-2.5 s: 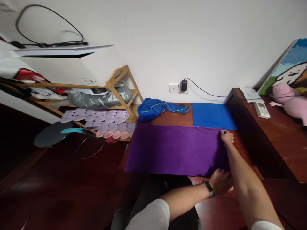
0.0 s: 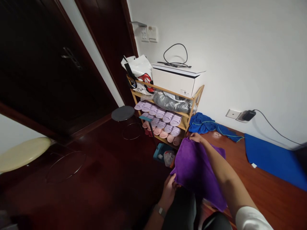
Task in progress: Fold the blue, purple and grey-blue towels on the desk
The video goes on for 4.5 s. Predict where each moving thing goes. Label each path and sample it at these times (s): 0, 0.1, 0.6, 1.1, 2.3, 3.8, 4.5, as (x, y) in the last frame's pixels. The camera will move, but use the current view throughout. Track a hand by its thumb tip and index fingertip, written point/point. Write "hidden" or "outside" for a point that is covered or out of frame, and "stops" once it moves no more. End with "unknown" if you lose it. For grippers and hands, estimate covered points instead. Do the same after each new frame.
purple towel: (198, 168) (199, 169) (198, 169) (195, 160) (246, 187) (260, 193) (268, 179)
left hand: (177, 174)/(178, 173) (176, 174)/(178, 175) (175, 174)/(176, 175) (171, 161)/(171, 160) (196, 171)/(196, 164) (214, 145)/(199, 142) (223, 140)/(203, 136)
right hand: (189, 139)/(190, 139) (189, 140)/(190, 140) (187, 141)/(188, 140) (220, 134)/(220, 135) outside outside outside

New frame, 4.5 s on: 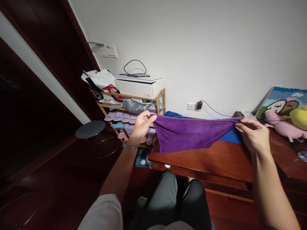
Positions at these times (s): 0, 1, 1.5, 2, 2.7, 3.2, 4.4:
purple towel: (189, 133) (181, 141) (182, 142) (184, 147) stops
left hand: (157, 116)/(150, 119) (167, 134)/(165, 134) (161, 150)/(160, 150) (161, 156)/(162, 155) (158, 153)/(159, 154) (161, 153)/(160, 154) (162, 155)/(164, 154)
right hand: (235, 123)/(242, 121) (199, 140)/(201, 141) (201, 154)/(202, 157) (202, 164)/(203, 161) (211, 130)/(213, 130) (207, 140)/(207, 137) (196, 158)/(198, 151)

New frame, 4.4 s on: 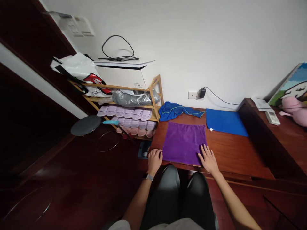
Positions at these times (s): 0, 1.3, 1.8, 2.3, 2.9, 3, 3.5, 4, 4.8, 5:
left hand: (161, 152)/(163, 150) (173, 143)/(171, 137) (184, 139)/(185, 134) (179, 133)/(178, 127) (176, 129)/(175, 123) (177, 128)/(176, 123) (174, 126)/(173, 122) (186, 133)/(186, 128) (181, 149)/(182, 141) (174, 146)/(174, 139)
right hand: (199, 153)/(200, 145) (197, 148)/(202, 142) (186, 141)/(188, 135) (196, 137)/(200, 131) (198, 132)/(202, 128) (198, 131)/(202, 127) (195, 130)/(198, 125) (189, 134)/(190, 128) (190, 151)/(193, 144) (199, 151)/(202, 144)

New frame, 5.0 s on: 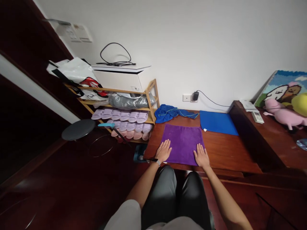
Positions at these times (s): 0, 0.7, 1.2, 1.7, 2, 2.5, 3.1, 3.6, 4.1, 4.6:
left hand: (170, 147)/(170, 141) (170, 152)/(170, 144) (182, 154)/(182, 146) (170, 151)/(169, 143) (177, 157)/(176, 148) (163, 155)/(163, 146) (178, 153)/(178, 146) (173, 139)/(180, 136) (153, 140)/(159, 136) (168, 136)/(173, 134)
right hand: (194, 151)/(197, 144) (195, 155)/(198, 148) (184, 154)/(185, 147) (195, 153)/(199, 146) (183, 156)/(186, 148) (196, 155)/(201, 149) (185, 154)/(188, 147) (191, 141)/(187, 138) (215, 146)/(209, 143) (200, 137)/(194, 135)

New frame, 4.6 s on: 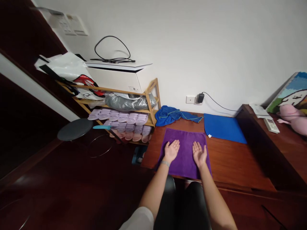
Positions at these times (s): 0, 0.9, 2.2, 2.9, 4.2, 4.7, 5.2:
left hand: (169, 141)/(175, 139) (162, 131)/(168, 128) (176, 133)/(181, 130) (179, 137)/(182, 133) (170, 143)/(176, 140) (159, 147)/(162, 142) (164, 153)/(166, 149)
right hand: (205, 145)/(198, 142) (213, 137)/(206, 134) (193, 134)/(188, 132) (190, 138)/(187, 134) (204, 151)/(197, 145) (221, 159)/(214, 153) (207, 162)/(202, 156)

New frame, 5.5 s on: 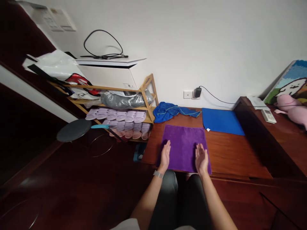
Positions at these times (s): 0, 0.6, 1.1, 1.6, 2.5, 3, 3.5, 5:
purple towel: (184, 148) (184, 148) (184, 148) (184, 148) (184, 148) (184, 148) (186, 153) (221, 121)
left hand: (166, 145)/(170, 141) (163, 137)/(168, 133) (169, 124)/(170, 122) (182, 125)/(185, 123) (168, 154)/(171, 148) (163, 171)/(168, 162) (161, 170)/(164, 167) (209, 129)/(209, 129)
right hand: (205, 149)/(200, 144) (205, 139)/(200, 135) (197, 125)/(193, 124) (194, 124)/(189, 122) (204, 149)/(198, 147) (209, 174)/(208, 166) (218, 175)/(213, 169) (240, 136)/(238, 133)

